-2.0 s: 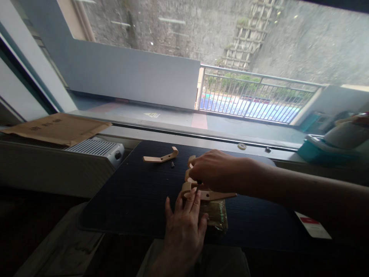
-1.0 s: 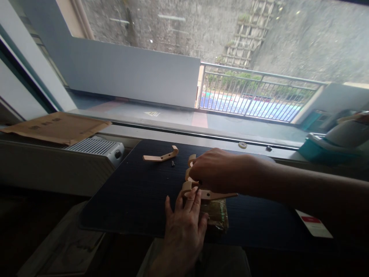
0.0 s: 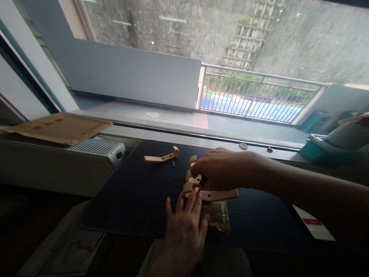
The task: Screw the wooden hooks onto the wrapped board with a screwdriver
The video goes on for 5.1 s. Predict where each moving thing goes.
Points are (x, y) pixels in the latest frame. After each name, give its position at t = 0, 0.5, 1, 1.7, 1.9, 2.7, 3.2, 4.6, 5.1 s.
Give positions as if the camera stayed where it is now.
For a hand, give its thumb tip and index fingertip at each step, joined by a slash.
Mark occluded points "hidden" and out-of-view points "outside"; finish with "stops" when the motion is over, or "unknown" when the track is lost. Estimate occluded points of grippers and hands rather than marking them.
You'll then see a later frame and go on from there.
black-handled screwdriver: (203, 181) (203, 181) (202, 184) (203, 175) (204, 177) (200, 177) stops
plastic-wrapped board: (214, 211) (214, 211) (214, 211) (214, 211) (214, 211) (211, 210) (206, 211) stops
left hand: (201, 214)/(202, 192) (190, 206)/(193, 203) (195, 196)/(197, 186) (195, 192)/(197, 189) (195, 192)/(197, 190) (194, 191)/(196, 190) (193, 189)/(195, 188) stops
right hand: (206, 187)/(203, 186) (208, 182)/(212, 186) (206, 183)/(211, 185) (207, 184)/(207, 182) (214, 176)/(214, 182) (206, 175)/(206, 178) (200, 174)/(200, 175) (207, 175)/(203, 181) (205, 171)/(201, 176)

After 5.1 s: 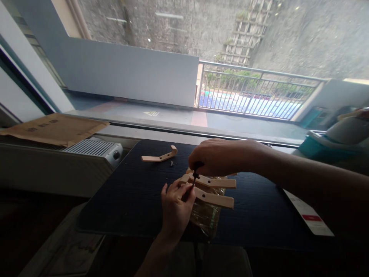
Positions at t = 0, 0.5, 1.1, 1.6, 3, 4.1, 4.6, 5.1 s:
black-handled screwdriver: (196, 175) (192, 177) (198, 175) (192, 182) (193, 180) (198, 176) (196, 180) (196, 180)
right hand: (202, 171)/(198, 176) (200, 176)/(201, 181) (206, 174)/(205, 178) (198, 179)/(198, 182) (196, 172)/(199, 173) (203, 174)/(205, 177) (200, 177)/(206, 177) (197, 173)/(206, 174)

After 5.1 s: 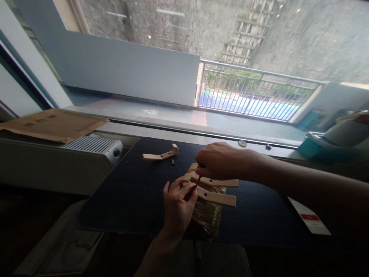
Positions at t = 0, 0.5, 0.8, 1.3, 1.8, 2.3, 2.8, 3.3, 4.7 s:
black-handled screwdriver: (199, 178) (197, 183) (199, 176) (199, 176) (199, 175) (210, 154) (215, 150) stops
plastic-wrapped board: (208, 210) (208, 210) (207, 210) (207, 209) (208, 210) (216, 186) (218, 181) stops
wooden hook: (206, 195) (206, 193) (206, 194) (206, 193) (206, 195) (215, 172) stops
left hand: (194, 188)/(197, 186) (194, 188)/(196, 185) (194, 188)/(197, 185) (195, 188)/(196, 185) (194, 188)/(197, 185) (206, 167)/(208, 167) (207, 165)/(210, 165) stops
right hand: (201, 171)/(209, 173) (199, 176)/(209, 181) (205, 174)/(209, 180) (210, 175)/(211, 180) (203, 170)/(202, 176) (208, 143)/(208, 143) (215, 144)/(206, 135) (215, 147)/(206, 136) (213, 146)/(205, 134)

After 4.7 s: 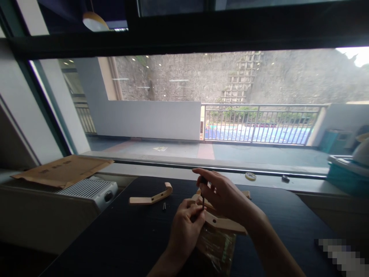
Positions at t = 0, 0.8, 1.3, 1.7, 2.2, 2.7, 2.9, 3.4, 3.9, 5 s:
right hand: (201, 185)/(191, 171) (201, 183)/(198, 176) (203, 183)/(204, 180) (204, 185)/(196, 175) (204, 185)/(200, 183) (200, 188)/(196, 187) (200, 188)/(197, 187) (200, 188)/(198, 187) (201, 187)/(199, 185) (201, 187)/(197, 180)

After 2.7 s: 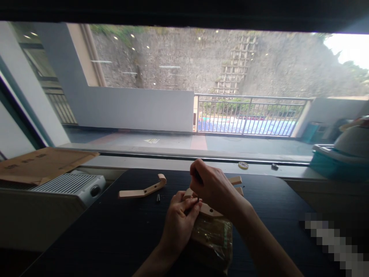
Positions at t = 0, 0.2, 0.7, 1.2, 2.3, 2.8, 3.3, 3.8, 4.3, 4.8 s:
left hand: (200, 203)/(204, 203) (200, 203)/(204, 203) (200, 203)/(204, 203) (200, 202)/(204, 201) (199, 203)/(204, 201) (200, 205)/(204, 202) (200, 206)/(204, 202) (200, 204)/(204, 202) (200, 203)/(204, 201) (201, 203)/(203, 196)
right hand: (197, 179)/(192, 178) (196, 178)/(193, 178) (196, 179)/(195, 177) (197, 177)/(196, 176) (197, 177)/(193, 170) (200, 177)/(195, 176) (201, 178)/(200, 174) (211, 187)/(211, 197) (202, 187)/(201, 189) (202, 191)/(203, 190)

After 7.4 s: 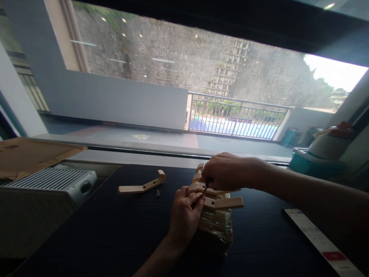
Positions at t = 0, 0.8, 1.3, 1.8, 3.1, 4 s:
left hand: (203, 197)/(206, 195) (202, 197)/(206, 194) (202, 197)/(205, 194) (202, 197)/(205, 194) (206, 205)/(203, 194) (206, 207)/(204, 195)
right hand: (211, 184)/(214, 187) (209, 185)/(213, 183) (204, 184)/(206, 182) (203, 180)/(206, 181) (207, 183)/(213, 183) (210, 183)/(207, 182)

